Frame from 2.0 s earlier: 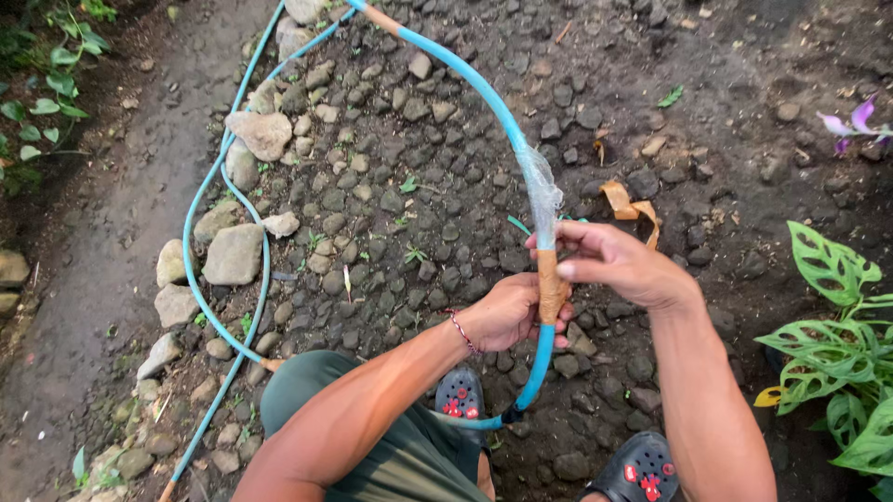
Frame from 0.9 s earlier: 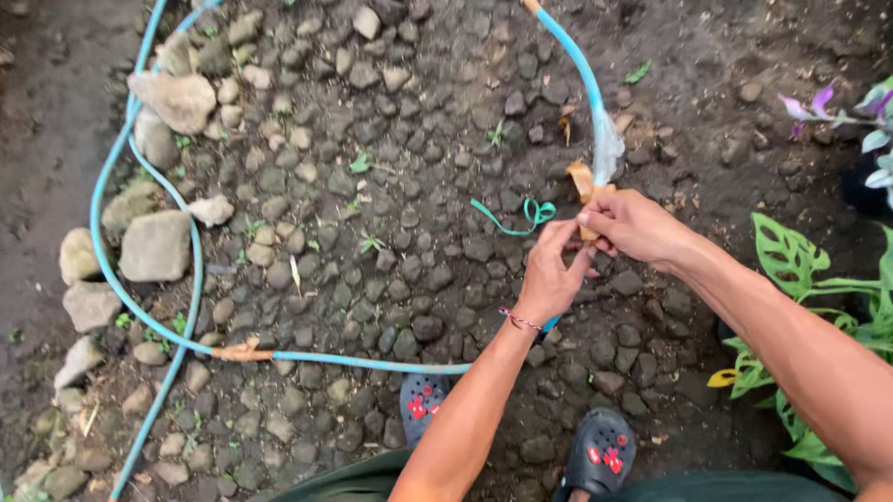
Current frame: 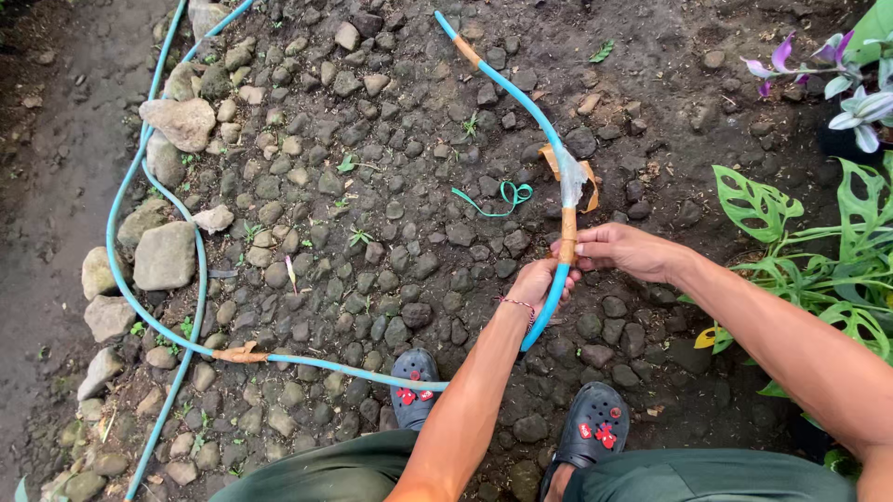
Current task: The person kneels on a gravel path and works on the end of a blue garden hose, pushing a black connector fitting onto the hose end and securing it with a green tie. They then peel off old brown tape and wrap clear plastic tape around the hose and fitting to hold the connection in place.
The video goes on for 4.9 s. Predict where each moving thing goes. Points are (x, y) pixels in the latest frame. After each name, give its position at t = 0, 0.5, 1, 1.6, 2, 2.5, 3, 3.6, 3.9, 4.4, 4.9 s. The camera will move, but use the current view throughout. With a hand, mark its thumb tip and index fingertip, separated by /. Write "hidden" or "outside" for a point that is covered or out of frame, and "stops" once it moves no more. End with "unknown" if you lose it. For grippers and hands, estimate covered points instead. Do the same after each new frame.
blue garden hose: (553, 296) (574, 266) (560, 306) (568, 269) (554, 289) (555, 293) (577, 266) (556, 291) (556, 290) (576, 256) (489, 232)
long strip of brown tape: (567, 247) (563, 244) (561, 241) (584, 257) (545, 236) (558, 242) (587, 251) (554, 246) (550, 246) (606, 271) (598, 181)
short strip of brown tape: (569, 220) (588, 211) (581, 231) (592, 211) (573, 218) (583, 220) (585, 223) (588, 225) (592, 226) (603, 224) (502, 203)
clear plastic wrap: (571, 177) (594, 171) (588, 188) (600, 166) (582, 175) (594, 175) (622, 176) (606, 183) (611, 184) (638, 186) (514, 150)
left hand: (571, 253)/(584, 261) (586, 264)/(583, 242) (573, 254)/(588, 270) (582, 260)/(577, 227) (557, 240)/(568, 249) (570, 248)/(584, 255) (586, 263)/(585, 246) (572, 251)/(584, 266) (569, 255)/(586, 265) (581, 262)/(577, 224) (499, 233)/(499, 209)
right hand: (565, 248)/(544, 252) (571, 240)/(579, 244) (589, 248)/(564, 239) (592, 232)/(603, 247) (598, 206)/(608, 237) (564, 241)/(547, 230) (578, 233)/(586, 249) (583, 247)/(560, 232) (564, 242)/(548, 236) (596, 244)/(600, 248) (615, 177)/(624, 204)

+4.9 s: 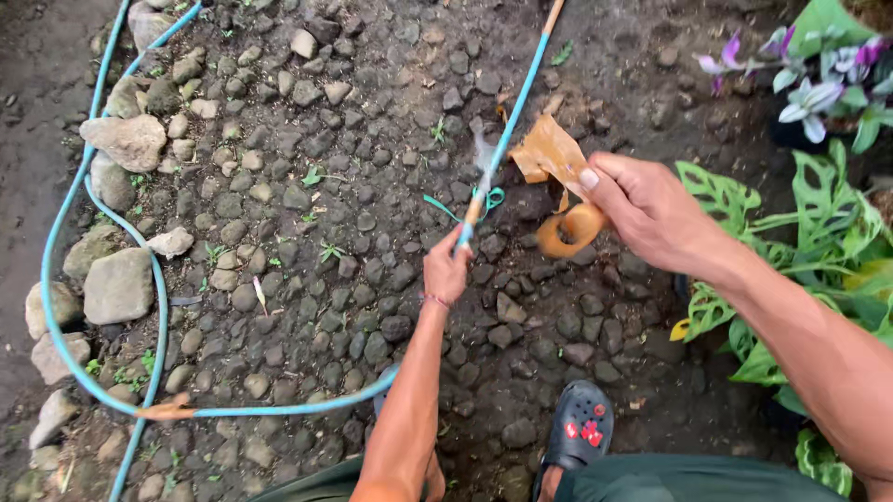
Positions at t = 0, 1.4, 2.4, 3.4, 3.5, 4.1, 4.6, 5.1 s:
blue garden hose: (463, 240) (541, 246) (551, 260) (554, 289) (552, 289) (524, 249) (497, 256) (530, 273)
long strip of brown tape: (569, 188) (585, 276) stops
short strip of brown tape: (474, 211) (559, 212) (561, 223) (583, 256) (578, 254) (539, 226) (576, 261) (615, 300)
clear plastic wrap: (483, 156) (570, 176) (578, 186) (623, 205) (619, 204) (558, 185) (523, 201) (545, 226)
left hand: (474, 240)/(472, 216) (543, 248)/(542, 231) (555, 269)/(554, 228) (547, 284)/(560, 315) (545, 282)/(559, 313) (518, 251)/(527, 279) (493, 257)/(500, 253) (553, 273)/(526, 248)
right hand: (585, 182)/(595, 208) (561, 238)/(573, 237) (560, 228)/(541, 206) (583, 261)/(560, 260) (577, 257)/(556, 257) (554, 246)/(548, 246) (561, 228)/(567, 216) (530, 215)/(526, 218)

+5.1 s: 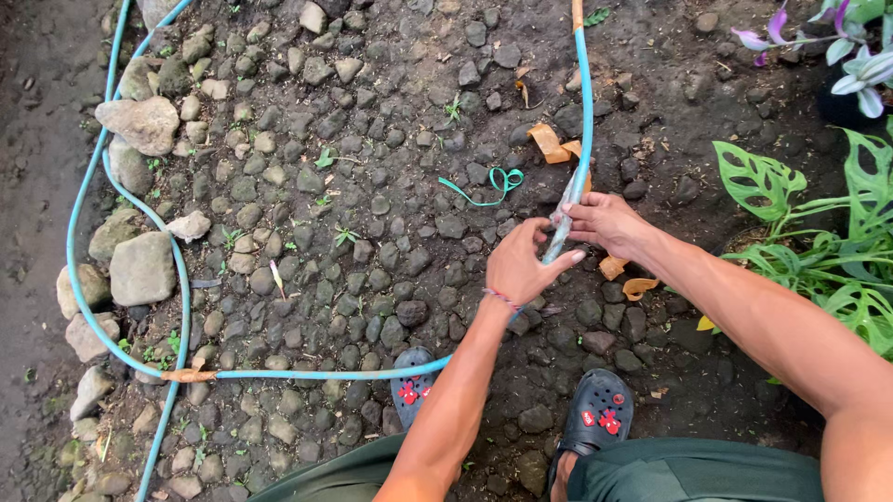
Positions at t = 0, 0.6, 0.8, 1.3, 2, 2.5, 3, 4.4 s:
blue garden hose: (548, 258) (538, 291) (532, 291) (545, 295) (562, 301) (535, 295) (548, 303) (558, 267)
clear plastic wrap: (565, 209) (556, 224) (557, 243) (557, 225) (602, 265) (551, 222) (571, 253) (571, 250)
left hand: (573, 259)/(545, 232) (565, 238)/(563, 250) (543, 223)/(538, 209) (550, 223)/(559, 230) (570, 266)/(547, 212) (553, 234)/(573, 248) (560, 256)/(568, 250) (567, 247)/(554, 224)
right hand: (550, 198)/(545, 200) (559, 222)/(547, 208) (553, 226)/(562, 213) (573, 177)/(580, 154) (578, 242)/(573, 242) (579, 229)/(573, 207) (572, 255)/(564, 250) (544, 216)/(536, 214)

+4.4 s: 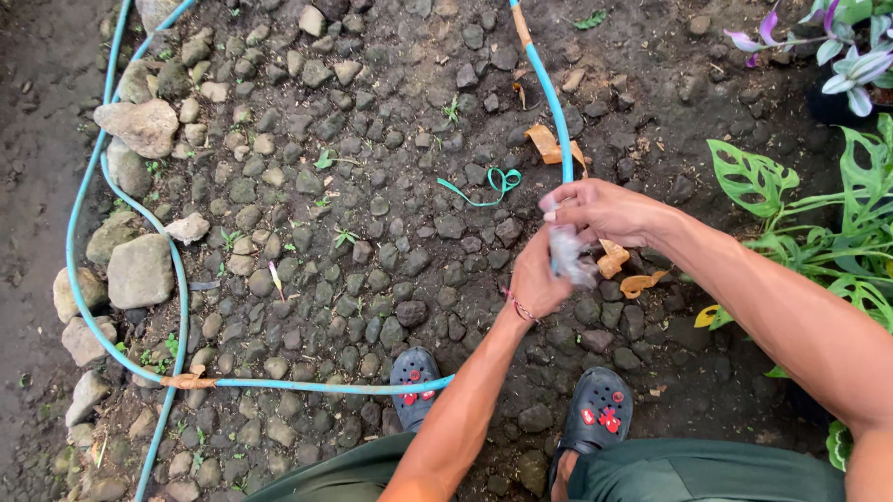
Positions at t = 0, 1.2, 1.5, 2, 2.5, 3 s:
blue garden hose: (557, 265) (535, 287) (537, 302) (540, 264) (548, 265) (523, 268)
clear plastic wrap: (569, 248) (526, 241) (562, 268) (567, 239) (557, 230) (505, 207)
left hand: (565, 245)/(552, 223) (530, 233)/(532, 234) (552, 265)/(563, 313) (545, 244)/(541, 225) (534, 241)/(536, 223) (475, 196)/(481, 219)
right hand: (543, 214)/(535, 213) (554, 194)/(531, 180) (542, 235)/(548, 230) (546, 208)/(534, 179) (552, 177)/(542, 201) (545, 145)/(534, 166)

